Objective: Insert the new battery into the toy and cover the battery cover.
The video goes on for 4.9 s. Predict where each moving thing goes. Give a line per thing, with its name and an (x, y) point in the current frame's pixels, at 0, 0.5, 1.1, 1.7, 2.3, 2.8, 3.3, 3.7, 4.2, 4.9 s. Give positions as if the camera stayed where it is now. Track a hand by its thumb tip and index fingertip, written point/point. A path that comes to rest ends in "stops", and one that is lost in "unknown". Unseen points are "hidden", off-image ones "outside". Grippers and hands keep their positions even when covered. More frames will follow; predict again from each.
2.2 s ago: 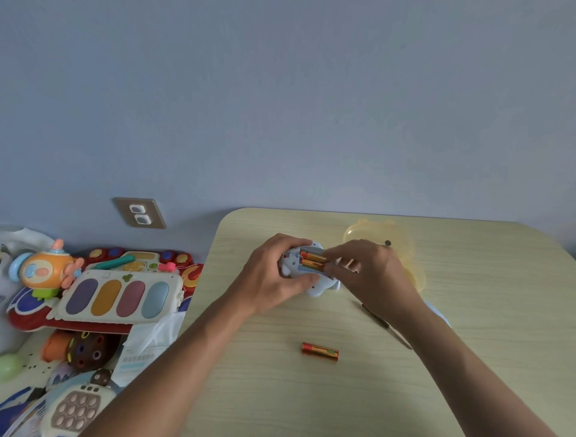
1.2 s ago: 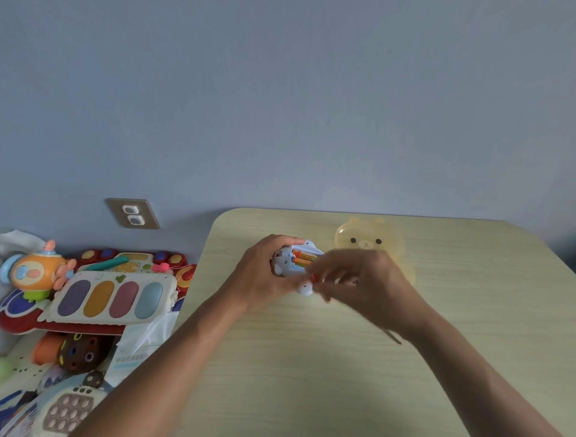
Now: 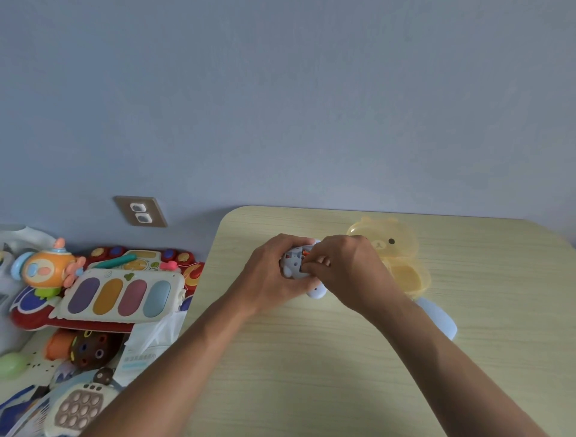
light blue animal toy: (302, 268) (305, 267) (314, 267) (315, 267) (310, 269) (310, 270) (309, 270) (312, 270) stops
light blue battery cover: (437, 319) (437, 319) (437, 327) (403, 286) (319, 255) (321, 261) (316, 262) stops
small black-handled screwdriver: (394, 330) (394, 330) (394, 330) (394, 330) (394, 330) (394, 330) (394, 330) (394, 330) (394, 330) (372, 309)
right hand: (308, 262)/(308, 268) (313, 264)/(308, 258) (422, 324)/(427, 304) (390, 307)/(398, 275) (317, 266)/(301, 236) (318, 269)/(295, 247) (317, 265)/(294, 251) (323, 261)/(309, 248) (366, 272)/(371, 269) (378, 307)/(384, 314)

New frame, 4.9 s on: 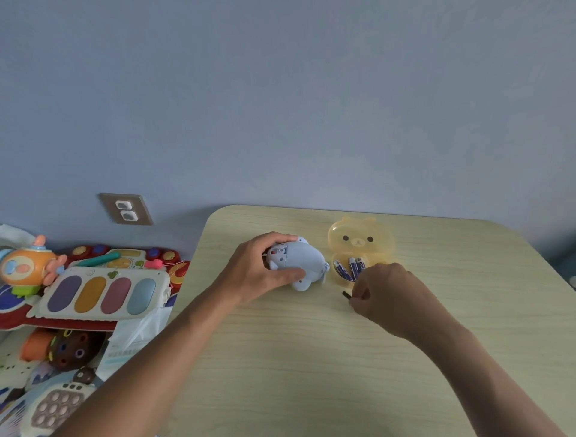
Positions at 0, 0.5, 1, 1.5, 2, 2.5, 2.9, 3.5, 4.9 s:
small black-handled screwdriver: (349, 297) (297, 224) (282, 232) (282, 231) (284, 232) (284, 233) (283, 232) (285, 231) (418, 321)
left hand: (302, 274)/(297, 239) (300, 272)/(297, 245) (301, 270)/(290, 255) (302, 269)/(285, 257) (302, 269)/(288, 258) (301, 269)/(289, 257) (302, 269)/(286, 254) (301, 269)/(289, 253) (304, 267)/(298, 235)
right hand: (356, 299)/(362, 304) (309, 214)/(295, 213) (282, 222)/(284, 227) (283, 214)/(276, 219) (287, 216)/(277, 215) (285, 218)/(282, 221) (288, 220)/(279, 222) (286, 221)/(294, 228) (406, 282)/(413, 283)

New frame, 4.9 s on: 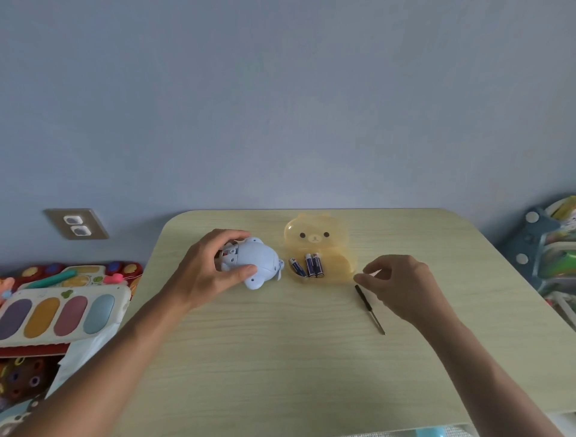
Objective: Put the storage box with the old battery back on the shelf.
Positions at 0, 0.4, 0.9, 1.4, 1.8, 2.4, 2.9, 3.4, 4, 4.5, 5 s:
small black-handled screwdriver: (370, 310) (370, 310) (370, 310) (370, 310) (370, 310) (354, 293) (384, 259) (372, 243) outside hidden hidden
yellow bear-face storage box: (319, 250) (319, 250) (325, 246) (329, 255) (328, 255) (329, 256) (332, 254) (341, 237) outside hidden hidden
left hand: (253, 268)/(251, 236) (303, 290)/(283, 216) (303, 271)/(290, 222) (323, 253)/(305, 236) (320, 255)/(306, 234) (322, 281)/(305, 234) (326, 274)/(289, 245) (345, 261)/(306, 241) outside unknown
right hand: (356, 274)/(364, 274) (335, 285)/(348, 225) (340, 277)/(357, 226) (346, 251)/(354, 240) (343, 252)/(354, 240) (352, 295)/(360, 295) (370, 260)/(361, 241) (335, 258)/(355, 233) outside unknown

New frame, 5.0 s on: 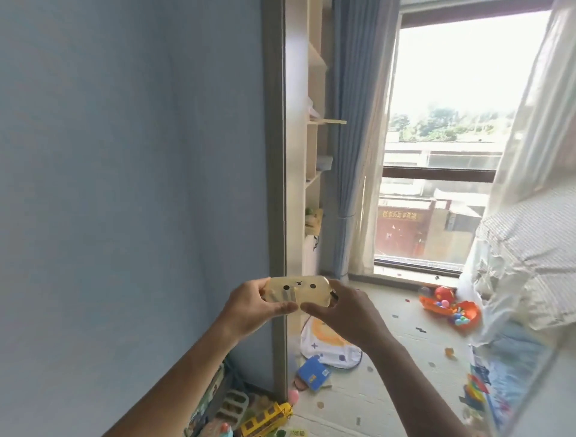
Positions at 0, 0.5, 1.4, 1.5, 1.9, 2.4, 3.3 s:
small black-handled screwdriver: (334, 296) (403, 247) (392, 186) (387, 184) (366, 172) (341, 165) hidden
yellow bear-face storage box: (298, 291) (378, 241) (379, 185) (375, 183) (356, 172) (335, 166) (316, 168)
left hand: (301, 306)/(288, 291) (378, 247)/(370, 241) (380, 189)/(374, 185) (376, 186)/(369, 184) (360, 173)/(347, 171) (339, 167)/(327, 166) (318, 170)/(313, 172)
right hand: (300, 307)/(315, 287) (384, 247)/(393, 245) (381, 187)/(384, 186) (378, 185)/(380, 184) (360, 172)/(361, 173) (340, 165)/(335, 167) (323, 167)/(314, 169)

